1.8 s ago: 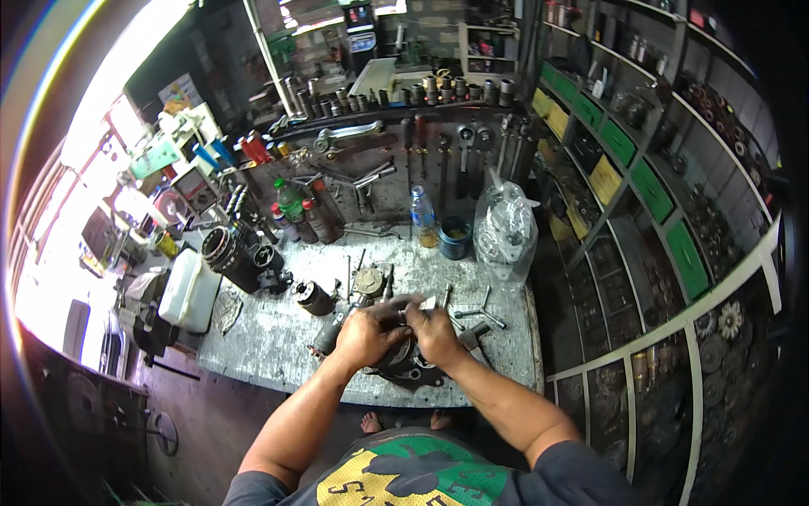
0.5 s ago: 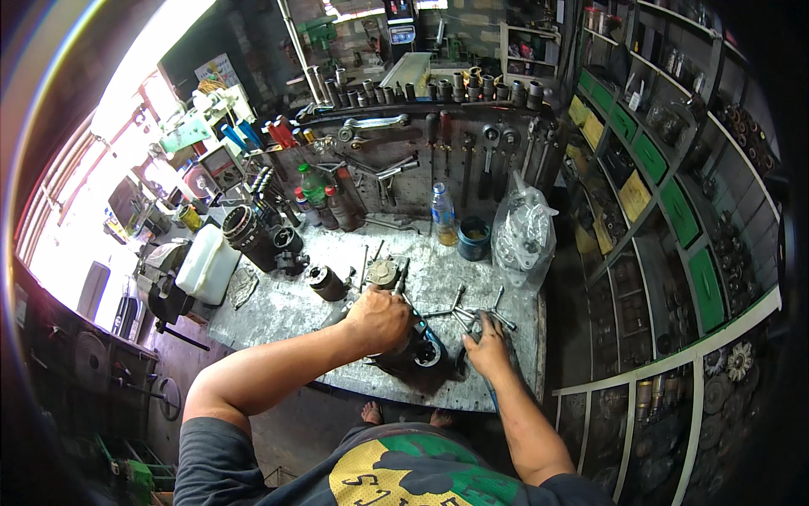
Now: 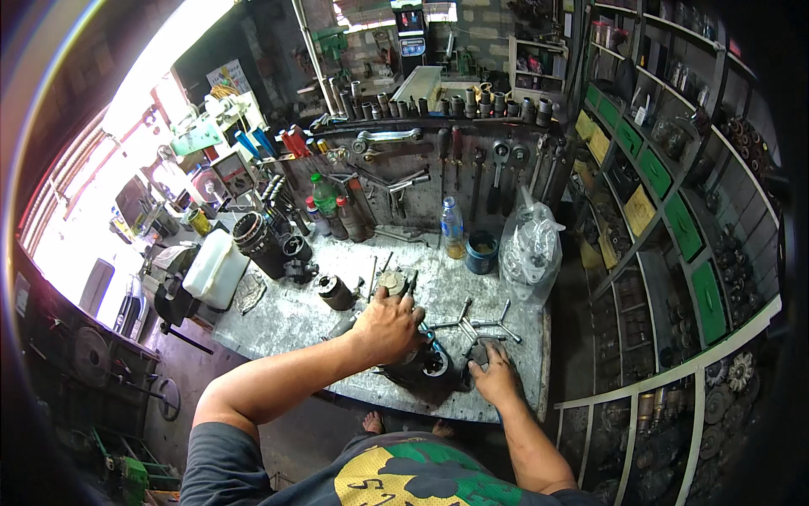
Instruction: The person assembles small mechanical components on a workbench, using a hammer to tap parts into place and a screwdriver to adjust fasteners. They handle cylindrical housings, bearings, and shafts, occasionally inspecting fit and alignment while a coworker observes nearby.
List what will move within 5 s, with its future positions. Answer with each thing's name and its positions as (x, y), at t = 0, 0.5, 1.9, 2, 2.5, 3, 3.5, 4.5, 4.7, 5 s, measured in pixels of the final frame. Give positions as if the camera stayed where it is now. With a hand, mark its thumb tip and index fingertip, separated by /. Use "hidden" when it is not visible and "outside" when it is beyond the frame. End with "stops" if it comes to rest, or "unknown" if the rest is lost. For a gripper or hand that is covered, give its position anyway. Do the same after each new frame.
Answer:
claw hammer with blue handle: (488, 373) (490, 371) (497, 402) (497, 400) (495, 382) (465, 395) stops
left hand: (418, 337)/(408, 316) (406, 335)/(397, 324) (400, 324)/(405, 308) (398, 323)/(404, 307) (415, 335)/(406, 316) (415, 338)/(414, 320) (431, 336)/(422, 327) (418, 338)/(414, 328) (421, 337)/(412, 326) (422, 352)/(422, 318)
right hand: (470, 364)/(485, 340) (464, 371)/(478, 347) (478, 407)/(498, 393) (478, 403)/(498, 388) (475, 396)/(490, 377) (446, 382)/(465, 357) (428, 372)/(452, 345) (421, 373)/(444, 342) stops

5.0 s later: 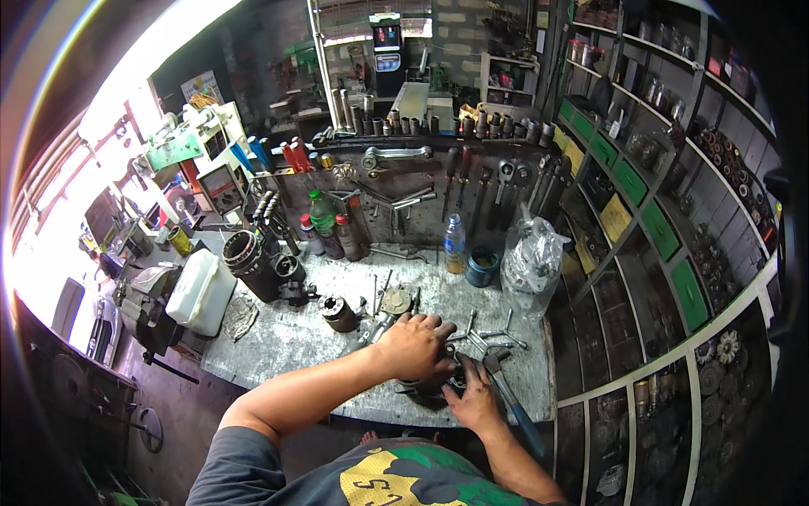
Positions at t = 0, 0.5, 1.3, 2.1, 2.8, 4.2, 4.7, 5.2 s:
round dark gear case: (427, 362) (403, 313) (390, 327) (383, 330) stops
small dark metal ring: hidden hidden hidden hidden hidden (422, 370) (439, 336) (453, 304)
left hand: (445, 366)/(440, 334) (405, 341)/(399, 285) (402, 340)/(389, 302) (375, 394)/(363, 358) (388, 394)/(382, 356) (429, 396)/(399, 343) (433, 396)/(404, 340) (437, 396)/(412, 340)
right hand: (443, 386)/(463, 355) (445, 387)/(460, 353) (454, 373)/(442, 367) (428, 325)/(433, 310) (452, 357)/(445, 345) (438, 328)/(437, 322) (433, 372)/(429, 362) (452, 320)/(453, 299)

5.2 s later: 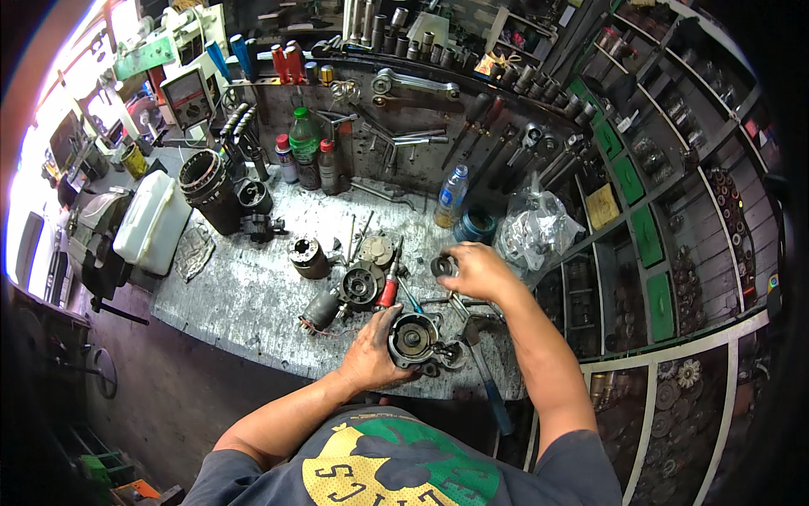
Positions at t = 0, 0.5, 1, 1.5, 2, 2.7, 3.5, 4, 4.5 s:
cast metal starter drive housing: (416, 343) (412, 342) (406, 353) (347, 345) (343, 335) (336, 334) (335, 334) (335, 341) (321, 346)
small dark metal ring: (444, 266) (428, 277) stops
small black fork lever: (447, 353) (447, 353) (423, 348) (394, 341) (384, 329) (371, 327) (387, 324) (387, 333) (446, 278)
left hand: (416, 367)/(396, 303) (394, 364)/(372, 305) (375, 359)/(385, 332) (328, 360)/(342, 332) (357, 358)/(320, 322) (348, 353)/(315, 324) (338, 350)/(323, 325) (344, 350)/(324, 335) (305, 352)/(310, 339)
right hand: (441, 284)/(443, 259) (449, 311)/(458, 293) (450, 355)/(438, 337) (396, 365)/(405, 335) (370, 342)/(372, 322) (360, 337)/(365, 324) (370, 332)/(386, 326) (370, 344)/(373, 335) (432, 279)/(434, 273)

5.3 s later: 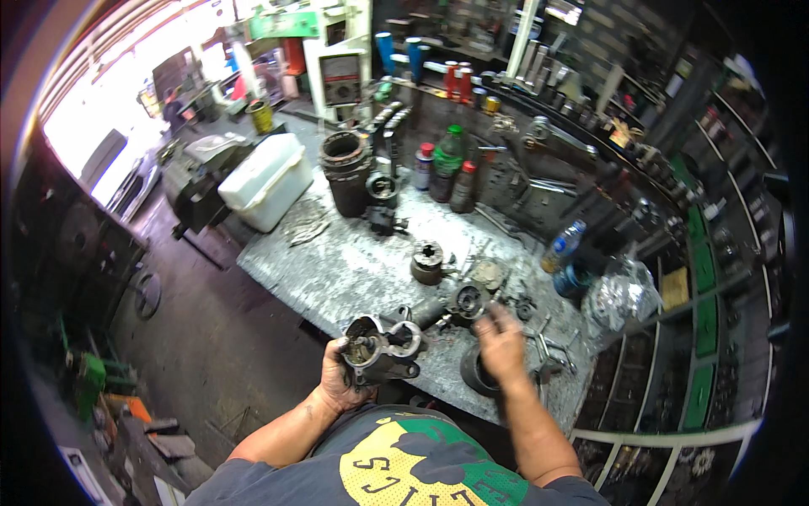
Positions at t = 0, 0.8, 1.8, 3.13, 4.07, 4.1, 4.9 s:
cast metal starter drive housing: (377, 349) (364, 343) (356, 330) stops
left hand: (342, 338)/(387, 334) (344, 345)/(377, 356) (340, 335)/(348, 332) stops
right hand: (478, 323)/(485, 306) (377, 361)/(381, 347) (373, 351)/(381, 331) (377, 344)/(384, 346) (374, 355)/(384, 340) stops

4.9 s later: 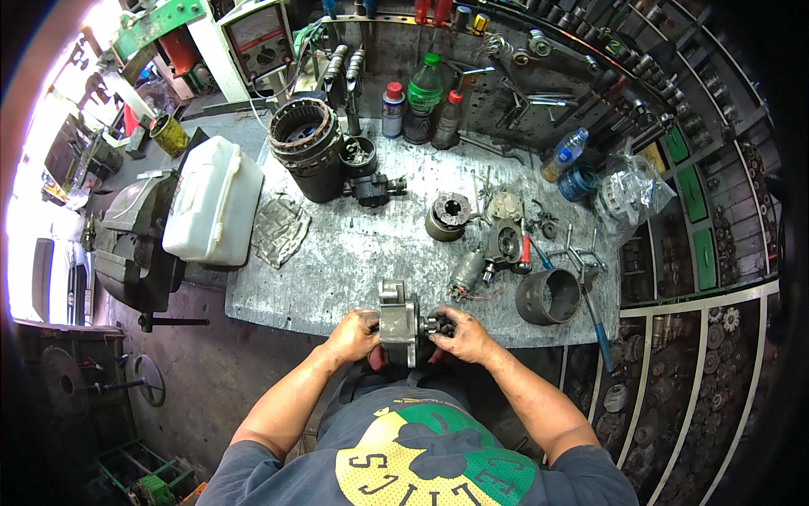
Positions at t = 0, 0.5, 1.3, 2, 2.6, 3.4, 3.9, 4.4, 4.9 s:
claw hammer with blue handle: (595, 321) (595, 321) (595, 321) (595, 321) (595, 321) (586, 300) (602, 293) (496, 321) (475, 301)
cast metal starter drive housing: (401, 323) (400, 322) (400, 323) (400, 324) (410, 300) stops
left hand: (382, 333)/(388, 322) (382, 334)/(389, 323) (379, 335)/(385, 323) (384, 333)/(392, 320) (356, 309)/(355, 291) (416, 308)/(407, 288) (411, 309)/(399, 289) (416, 310)/(409, 293) (420, 312)/(412, 296)
right hand: (430, 338)/(431, 317) (429, 338)/(430, 315) (431, 338)/(430, 314) (433, 339)/(433, 317) (415, 319)/(418, 290) (586, 306)/(598, 296) (600, 300)/(607, 293) (485, 334)/(481, 323) (461, 311)/(464, 300)

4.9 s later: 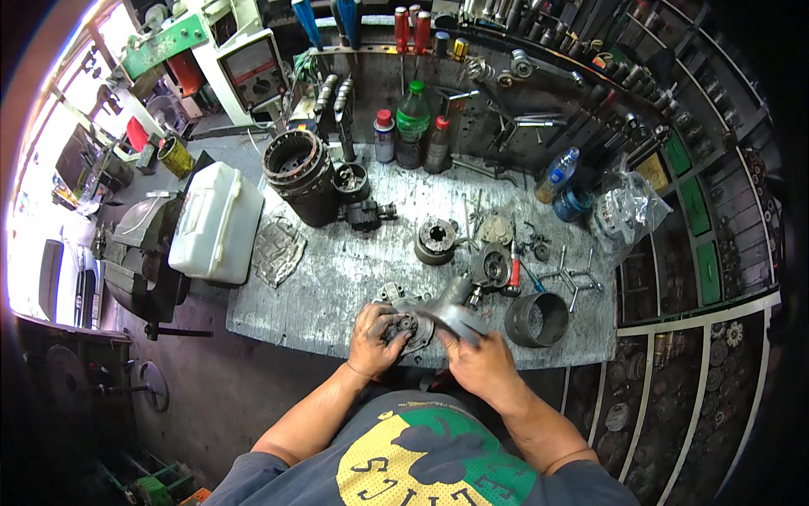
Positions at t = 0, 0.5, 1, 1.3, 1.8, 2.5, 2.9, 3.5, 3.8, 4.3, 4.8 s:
claw hammer with blue handle: (455, 325) (447, 326) (450, 323) (443, 328) (454, 333) (441, 317) (444, 320) (509, 317) (590, 313) (577, 319) hidden
right hand: (442, 334)/(445, 324) (438, 338)/(443, 323) (438, 337)/(439, 325) (432, 339)/(433, 325) (441, 345)/(442, 329) (434, 326)/(434, 317) (438, 328)/(439, 316) (498, 327)/(507, 304) (584, 329)/(601, 308) (578, 284)/(586, 273) (559, 119)/(563, 110)

